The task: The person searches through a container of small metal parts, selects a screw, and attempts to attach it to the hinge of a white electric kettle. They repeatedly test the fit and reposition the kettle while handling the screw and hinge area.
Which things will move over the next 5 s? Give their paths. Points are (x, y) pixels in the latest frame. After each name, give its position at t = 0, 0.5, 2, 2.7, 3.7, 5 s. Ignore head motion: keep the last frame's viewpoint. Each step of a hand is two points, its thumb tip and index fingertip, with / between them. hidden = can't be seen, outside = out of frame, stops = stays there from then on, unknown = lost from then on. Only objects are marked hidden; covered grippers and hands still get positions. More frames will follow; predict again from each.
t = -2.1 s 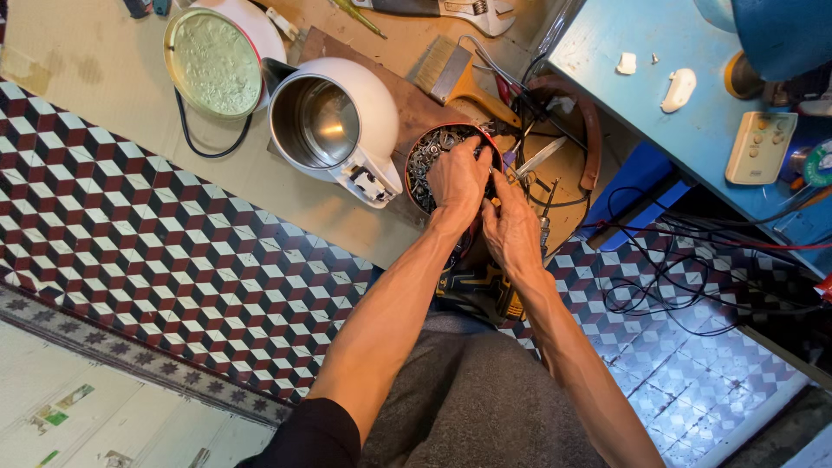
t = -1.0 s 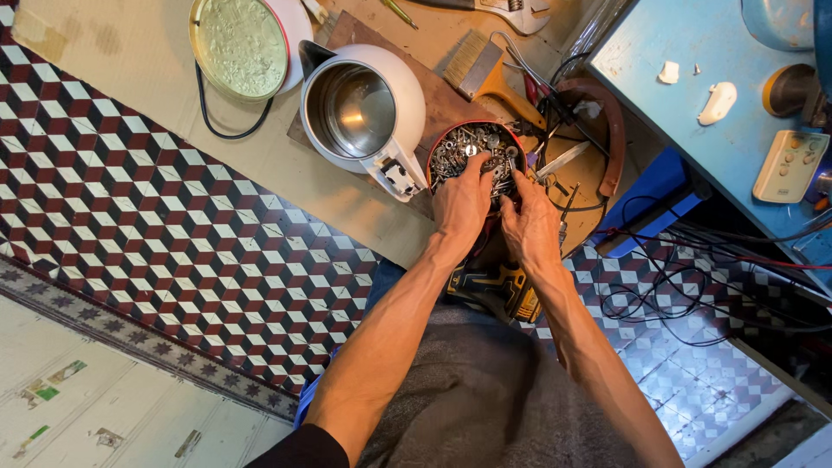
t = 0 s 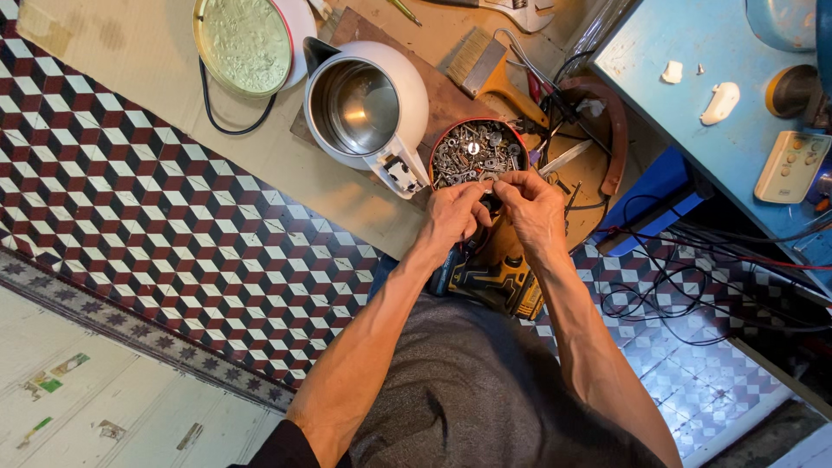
left hand: (478, 188)/(492, 186) (479, 184)/(487, 181) (486, 189)/(486, 178) (482, 190)/(487, 183) (484, 165)/(462, 133) (492, 188)/(477, 153)

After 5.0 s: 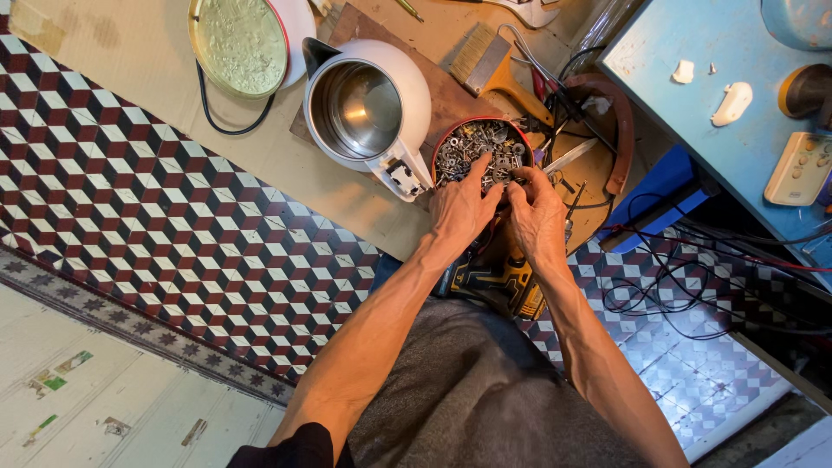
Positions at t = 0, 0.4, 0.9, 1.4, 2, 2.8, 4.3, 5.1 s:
left hand: (498, 189)/(483, 152) (492, 196)/(486, 152) (489, 204)/(476, 161) (483, 197)/(464, 152) (482, 194)/(456, 150) (485, 178)/(461, 142) (482, 186)/(457, 143) (495, 166)/(504, 156)
right hand: (514, 182)/(514, 172) (501, 149)/(495, 142) (491, 148)/(491, 142) (483, 144)/(485, 135) (497, 148)/(488, 154) (503, 154)/(504, 165) (478, 146)/(478, 137) (515, 158)/(510, 159)

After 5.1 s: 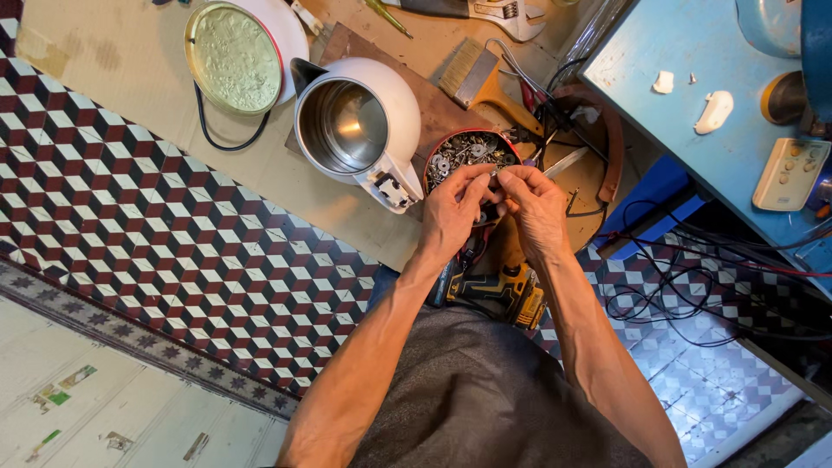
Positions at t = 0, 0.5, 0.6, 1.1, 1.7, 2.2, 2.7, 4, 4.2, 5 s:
white electric kettle: (359, 124) (359, 124) (359, 124) (359, 124) (359, 124) (359, 124) (359, 124) (359, 124) (351, 109) (388, 125)
small metal screw: (494, 174) (487, 178) (487, 179) (491, 179) (496, 181) (497, 178) (492, 178) (448, 192) (438, 186) (431, 128)
left hand: (485, 178)/(494, 168) (474, 173)/(483, 186) (472, 173)/(480, 186) (477, 178)/(488, 187) (481, 181)/(497, 177) (479, 175)/(490, 187) (481, 178)/(490, 190) (331, 153)/(338, 93) (330, 152)/(330, 130) (375, 150)/(361, 109)
right hand: (504, 170)/(499, 170) (502, 177)/(492, 177) (500, 179)/(491, 177) (501, 180)/(496, 175) (510, 180)/(504, 178) (514, 179)/(503, 178) (499, 183)/(498, 174) (452, 198)/(449, 191) (443, 193)/(440, 186) (432, 142)/(431, 135)

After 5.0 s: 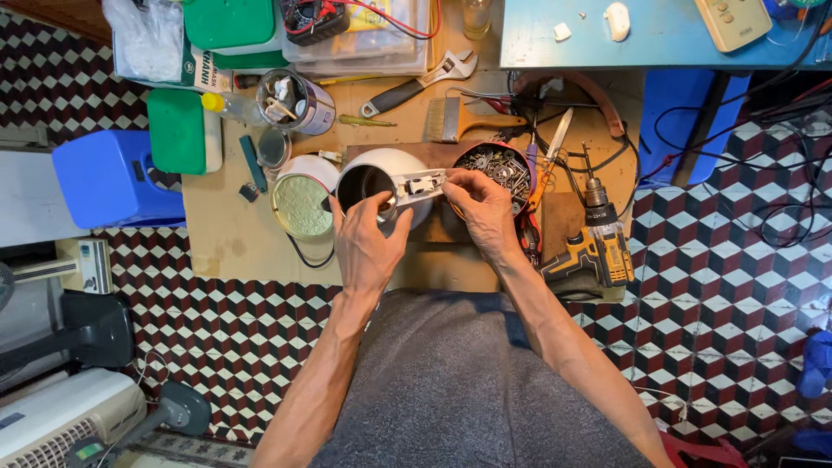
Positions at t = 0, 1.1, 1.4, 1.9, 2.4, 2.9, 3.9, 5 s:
white electric kettle: (386, 190) (376, 182) (383, 173) (401, 162) (404, 162) (404, 160) (379, 213) (357, 214)
small metal screw: (443, 181) (432, 184) (431, 184) (445, 180) (441, 182) (440, 184) (472, 230) (456, 203)
left hand: (409, 212)/(389, 195) (413, 197)/(408, 181) (416, 202)/(409, 180) (414, 202)/(406, 181) (412, 203)/(406, 185) (417, 208)/(410, 188) (442, 165)/(431, 151) (414, 201)/(404, 184)
right hand: (448, 188)/(447, 185) (436, 189)/(439, 183) (435, 190)/(443, 183) (450, 184)/(452, 183) (450, 185)/(450, 182) (451, 186)/(450, 185) (494, 226)/(489, 226) (470, 200)/(469, 200)

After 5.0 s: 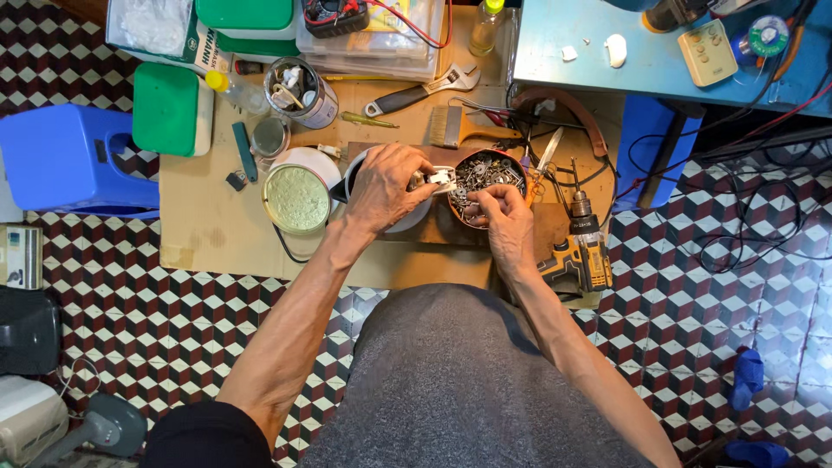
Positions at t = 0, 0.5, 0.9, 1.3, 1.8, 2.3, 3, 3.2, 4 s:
white electric kettle: (393, 189) (398, 177) (399, 173) (399, 174) (399, 176) (397, 176) (395, 177) (398, 177) (414, 172)
small metal screw: (469, 196) (457, 174) (452, 176) (453, 178) (453, 178) (454, 181) (454, 181) (473, 177) (454, 191)
right hand: (483, 193)/(481, 195) (468, 171)/(468, 171) (468, 171)/(467, 175) (467, 173)/(466, 175) (468, 172)/(465, 176) (470, 174)/(468, 177) (463, 175)/(464, 174) (488, 171)/(488, 174) (457, 195)/(454, 194)

